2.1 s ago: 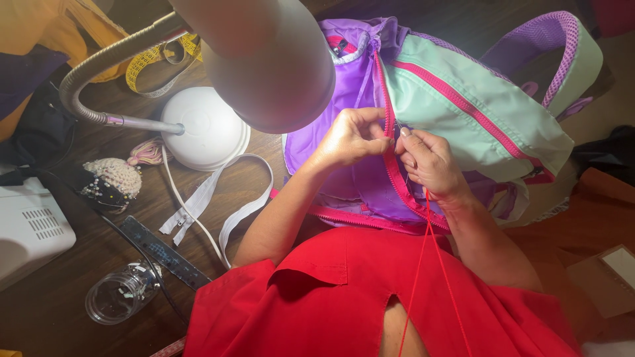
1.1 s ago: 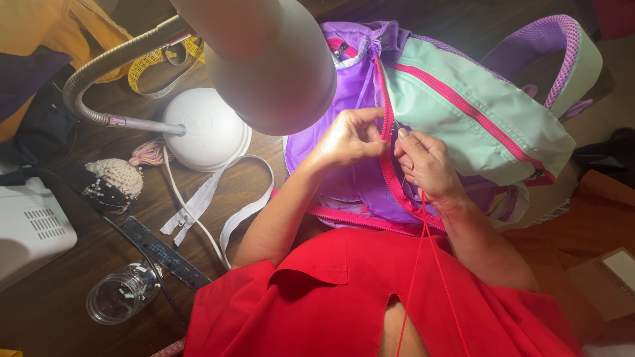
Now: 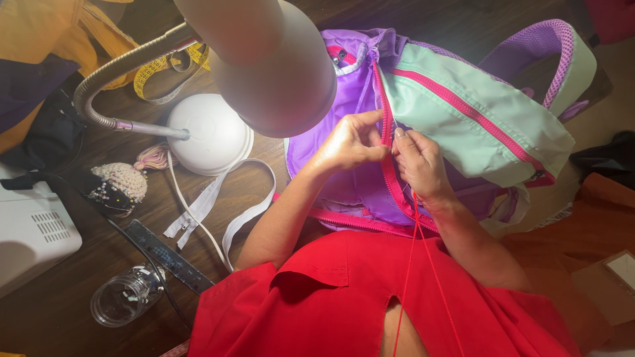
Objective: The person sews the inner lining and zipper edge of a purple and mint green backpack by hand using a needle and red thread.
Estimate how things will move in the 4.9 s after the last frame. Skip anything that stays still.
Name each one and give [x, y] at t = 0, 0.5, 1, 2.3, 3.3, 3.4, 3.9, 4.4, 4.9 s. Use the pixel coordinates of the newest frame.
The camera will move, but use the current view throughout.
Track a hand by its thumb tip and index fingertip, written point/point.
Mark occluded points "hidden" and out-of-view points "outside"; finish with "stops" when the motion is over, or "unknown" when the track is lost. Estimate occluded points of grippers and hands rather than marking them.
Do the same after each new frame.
purple and mint green backpack: [427, 130] [427, 133] [441, 146] [433, 135] [430, 136] stops
yellow thread snips on a red cord: [399, 135] [395, 138] [431, 134] [398, 138] [385, 128] [387, 131] [383, 130] stops
left hand: [386, 154]/[394, 116] [381, 156]/[392, 115] [378, 190]/[401, 137] [383, 134]/[381, 134] [370, 144]/[379, 131] [369, 147]/[381, 127] [363, 150]/[374, 123] [357, 151]/[364, 122] [359, 156]/[369, 126]
right hand: [399, 129]/[392, 152] [398, 137]/[393, 156] [433, 125]/[435, 126] [404, 130]/[395, 161] [389, 125]/[382, 150] [390, 128]/[381, 150] [385, 126]/[379, 147] [382, 127]/[377, 147] [381, 125]/[375, 143]

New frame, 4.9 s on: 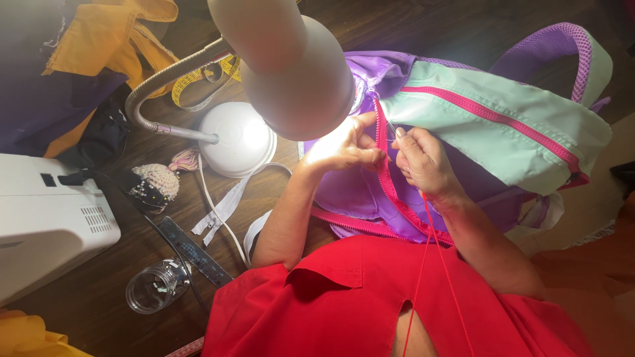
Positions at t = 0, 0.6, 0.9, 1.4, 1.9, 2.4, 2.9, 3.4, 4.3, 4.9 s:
purple and mint green backpack: [446, 142] [446, 142] [445, 143] [446, 143] [446, 141] [449, 141] [455, 142] [461, 144] [445, 135] [445, 136]
yellow thread snips on a red cord: [397, 134] [394, 133] [392, 130] [395, 134] [391, 129] [417, 128] [439, 130] [471, 108] [391, 125] [387, 117]
left hand: [378, 159]/[387, 131] [373, 163]/[384, 128] [375, 164]/[387, 124] [373, 165]/[385, 126] [374, 163]/[387, 124] [361, 139]/[378, 136] [364, 150]/[369, 134] [389, 137]/[388, 129] [372, 108]/[371, 122] [368, 109]/[367, 129]
right hand: [399, 129]/[393, 147] [396, 130]/[391, 149] [394, 127]/[388, 147] [398, 132]/[393, 151] [390, 126]/[384, 143] [394, 121]/[399, 120] [411, 120]/[414, 153] [437, 101]/[438, 124] [393, 111]/[381, 133] [387, 114]/[384, 137]

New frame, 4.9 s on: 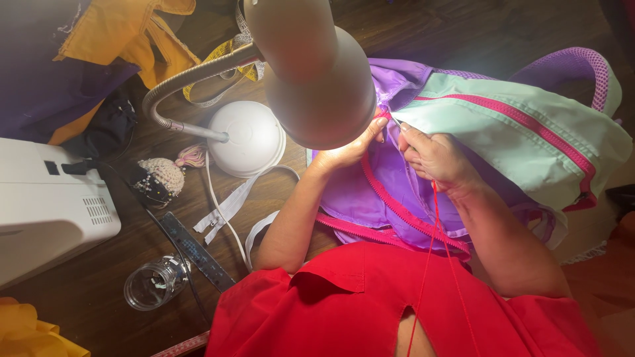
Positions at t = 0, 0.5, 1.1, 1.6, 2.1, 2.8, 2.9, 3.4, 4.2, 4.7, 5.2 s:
purple and mint green backpack: [460, 152] [461, 153] [460, 154] [461, 154] [461, 154] [461, 152] [462, 152] [466, 152] [462, 150] [482, 165] [478, 152]
yellow thread snips on a red cord: [403, 128] [404, 127] [406, 129] [405, 129] [397, 126] [421, 117] [416, 126] [429, 105] [433, 122] [484, 99] [465, 98]
left hand: [385, 119]/[381, 138] [386, 118]/[380, 141] [382, 118]/[377, 142] [382, 118]/[374, 143] [380, 116]/[371, 143] [387, 126]/[372, 139] [392, 125]/[379, 131] [397, 129]/[384, 126] [414, 176]/[415, 159] [416, 129]/[409, 120] [411, 94]/[395, 116]
right hand: [403, 125]/[398, 148] [406, 124]/[398, 145] [403, 121]/[399, 145] [403, 122]/[398, 143] [399, 119]/[393, 146] [423, 105]/[420, 148] [422, 101]/[407, 137] [427, 73]/[420, 119] [419, 122]/[414, 120] [467, 95]/[470, 101] [442, 93]/[464, 83]

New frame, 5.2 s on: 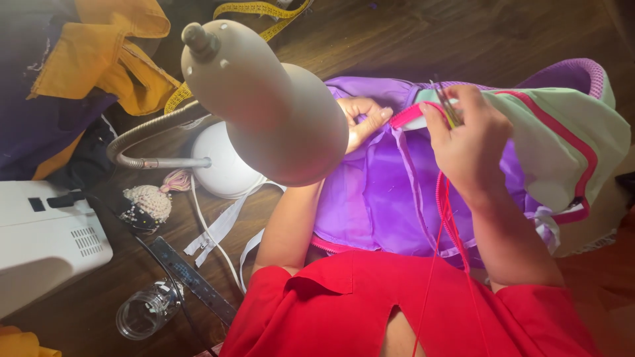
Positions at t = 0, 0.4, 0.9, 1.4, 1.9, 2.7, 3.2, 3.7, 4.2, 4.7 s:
purple and mint green backpack: [461, 167] [460, 157] [468, 161] [471, 143] [458, 137] [453, 131] stops
yellow thread snips on a red cord: [447, 109] [403, 139] [401, 135] [444, 120] [427, 91] [418, 97] [413, 89] [412, 85] [420, 90] [427, 94]
left hand: [389, 109]/[375, 131] [394, 88]/[386, 109] [397, 87]/[389, 111] [395, 103]/[391, 91] [394, 86]/[383, 93] [392, 75]/[386, 78] stops
right hand: [424, 105]/[446, 94] [401, 126]/[404, 111] [409, 127]/[401, 120] [426, 107]/[430, 110] [414, 88]/[422, 86] [406, 98]/[402, 109] [419, 82]/[408, 109] [417, 79]/[413, 110] [407, 80]/[422, 101] [411, 81]/[418, 104]

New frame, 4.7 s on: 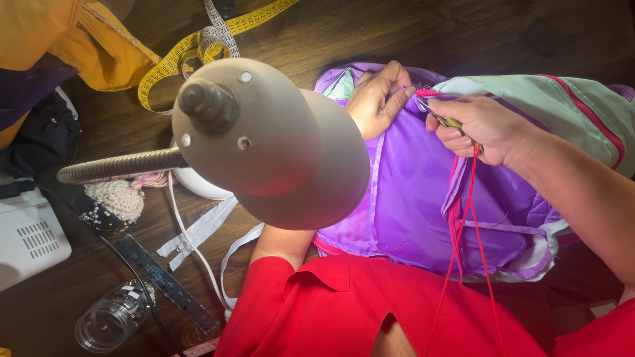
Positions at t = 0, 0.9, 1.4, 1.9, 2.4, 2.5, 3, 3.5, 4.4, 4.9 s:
yellow thread snips on a red cord: [443, 119] [440, 117] [445, 115] [447, 115] [457, 106] [460, 108] [456, 80] [464, 86] [437, 103] [442, 101]
left hand: [411, 91]/[403, 94] [410, 90]/[408, 91] [411, 95]/[401, 87] [406, 93]/[408, 94] [411, 92]/[403, 88] [407, 89]/[400, 86] [411, 105]/[410, 104] [411, 97]/[420, 105] [416, 89]/[419, 87] [411, 88]/[409, 91]
right hand: [429, 100]/[432, 128] [431, 99]/[432, 129] [435, 98]/[438, 129] [435, 97]/[441, 130] [433, 110]/[453, 116] [430, 115]/[443, 87] [449, 88]/[455, 72] [444, 94]/[462, 83] [441, 101]/[441, 123] [437, 103]/[458, 126]

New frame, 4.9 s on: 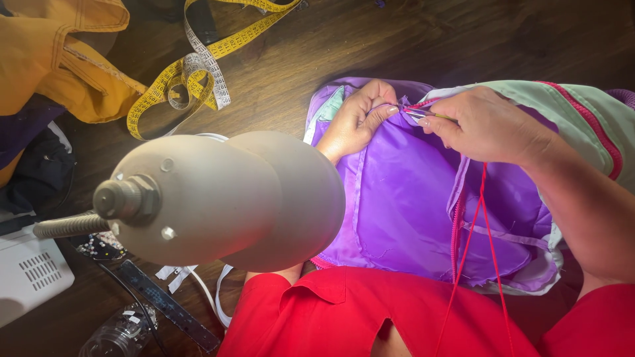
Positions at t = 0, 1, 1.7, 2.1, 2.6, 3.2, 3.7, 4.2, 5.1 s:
purple and mint green backpack: [461, 179] [461, 179] [465, 180] [468, 181] [467, 183] stops
yellow thread snips on a red cord: [429, 116] [421, 119] [423, 122] [422, 126] [421, 126] [419, 129] [419, 129] [433, 133] [434, 122]
left hand: [395, 105]/[394, 107] [392, 100]/[392, 99] [392, 96]/[392, 97] [392, 98]/[392, 99] [391, 99]/[391, 99] [388, 99]/[390, 100] [388, 102]/[391, 102] [387, 99]/[388, 102] [386, 134]/[367, 115]
right hand: [423, 119]/[446, 141] [420, 95]/[413, 131] [419, 98]/[413, 130] [418, 101]/[411, 133] [416, 101]/[413, 131] [413, 105]/[413, 135] [414, 102]/[413, 133] [420, 105]/[417, 140] [404, 109]/[408, 109]

